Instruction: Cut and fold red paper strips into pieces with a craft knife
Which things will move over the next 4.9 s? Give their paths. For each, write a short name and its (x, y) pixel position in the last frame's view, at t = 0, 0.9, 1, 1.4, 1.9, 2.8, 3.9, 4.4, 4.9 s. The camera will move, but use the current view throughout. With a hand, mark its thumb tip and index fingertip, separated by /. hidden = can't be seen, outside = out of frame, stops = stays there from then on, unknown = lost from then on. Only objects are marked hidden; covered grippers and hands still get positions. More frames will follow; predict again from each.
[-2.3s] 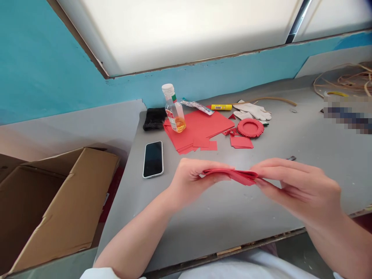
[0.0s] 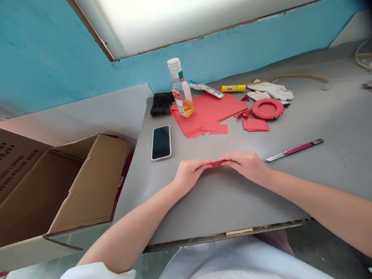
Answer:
stack of folded red paper strips: (217, 164) (215, 162) (215, 166) (220, 167) (221, 166) (223, 166) (223, 165) (223, 166) (213, 173)
pink craft knife: (294, 150) (294, 150) (294, 150) (288, 154) (277, 163) (257, 179) (242, 169) (241, 157) (265, 174)
left hand: (208, 165)/(213, 163) (209, 164)/(205, 167) (212, 169)/(209, 165) (219, 175)/(217, 172) (219, 174)/(218, 171) (222, 176)/(224, 167) (220, 176)/(227, 168) (222, 178)/(225, 168) (209, 177)/(219, 171)
right hand: (225, 161)/(220, 163) (222, 161)/(229, 166) (220, 165)/(227, 167) (276, 152)/(269, 144) unknown

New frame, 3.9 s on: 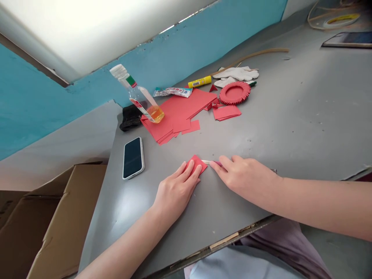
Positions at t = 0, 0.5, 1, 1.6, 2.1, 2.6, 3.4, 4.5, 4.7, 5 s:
stack of folded red paper strips: (197, 165) (197, 167) (186, 178) (194, 164) (194, 163) (194, 163) (195, 162) (197, 163) (197, 163) (195, 160)
pink craft knife: (220, 164) (214, 151) (243, 164) (240, 175) (237, 173) (237, 173) (233, 176) (230, 171) stops
left hand: (197, 179)/(202, 167) (199, 180)/(201, 168) (181, 185)/(193, 173) (197, 172)/(188, 169) (196, 169)/(187, 170) (196, 166)/(187, 172) (197, 167)/(185, 172) (200, 172)/(199, 160) (197, 173)/(203, 164) (193, 174)/(203, 165)
right hand: (234, 171)/(215, 164) (228, 154)/(212, 150) (270, 172)/(236, 164) (263, 185)/(229, 176) (257, 182)/(228, 174) (259, 184)/(227, 174) (250, 185)/(225, 177) (243, 179)/(221, 169) (241, 176)/(221, 168) (240, 175)/(221, 168)

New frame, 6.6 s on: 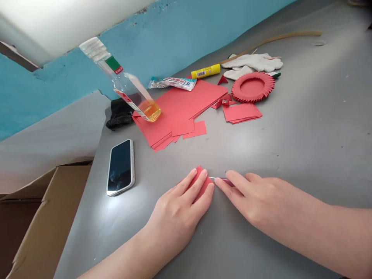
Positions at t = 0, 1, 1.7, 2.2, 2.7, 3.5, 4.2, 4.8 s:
stack of folded red paper strips: (201, 181) (200, 183) (201, 182) (194, 180) (188, 186) (209, 178) (207, 178) (205, 179)
pink craft knife: (228, 181) (224, 177) (217, 170) (226, 150) (239, 148) (271, 142) stops
left hand: (197, 197)/(212, 185) (198, 200)/(212, 187) (195, 200)/(212, 185) (190, 195)/(205, 187) (184, 187)/(189, 166) (192, 184)/(180, 151) (190, 181)/(198, 164) (186, 179)/(191, 156)
right hand: (252, 196)/(223, 181) (244, 188)/(218, 177) (237, 182)/(214, 171) (256, 155)/(230, 154) unknown

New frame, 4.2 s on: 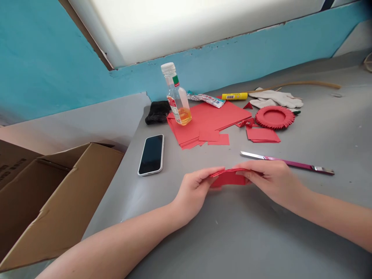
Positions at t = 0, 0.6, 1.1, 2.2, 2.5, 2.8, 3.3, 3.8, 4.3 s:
stack of folded red paper strips: (228, 177) (226, 180) (259, 130) (259, 137) stops
pink craft knife: (288, 163) (288, 163) (288, 163) (288, 163) (288, 163) (288, 163) (289, 170) (260, 122) (249, 134)
small red paper rectangle: hidden hidden hidden (296, 182) (304, 177) (301, 175) (264, 134) (263, 138) (261, 142)
left hand: (216, 175)/(224, 164) (216, 172)/(217, 158) (212, 162)/(217, 161) (193, 105)/(175, 89) (311, 213)/(314, 193) (293, 187)/(295, 189) (257, 135)/(261, 139) (258, 147)/(265, 145) (259, 152)/(259, 148)
right hand: (242, 170)/(232, 172) (237, 176)/(234, 182) (271, 126)/(271, 122) (215, 113)/(212, 115) (253, 66)/(240, 77) (284, 106)/(275, 114) (319, 163)/(305, 165) (279, 128)/(274, 130) (271, 134)/(265, 137)

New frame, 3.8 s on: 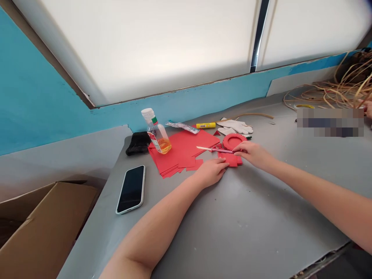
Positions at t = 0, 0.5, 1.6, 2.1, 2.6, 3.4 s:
pink craft knife: (222, 150) (217, 159) (208, 164) stops
clear bottle with white cap: (156, 133) (156, 133) (129, 115) (118, 114) (120, 116) (157, 134)
large red paper sheet: (183, 147) (183, 147) (183, 147) (184, 148) (186, 133) (189, 102)
left hand: (225, 169)/(230, 167) (226, 174)/(226, 170) (140, 119)/(124, 114) (132, 119)/(113, 111) (132, 120)/(114, 110) (166, 140)/(145, 127)
right hand: (236, 153)/(234, 155) (233, 157)/(230, 159) (159, 175)/(167, 157) (164, 167)/(167, 156) unknown

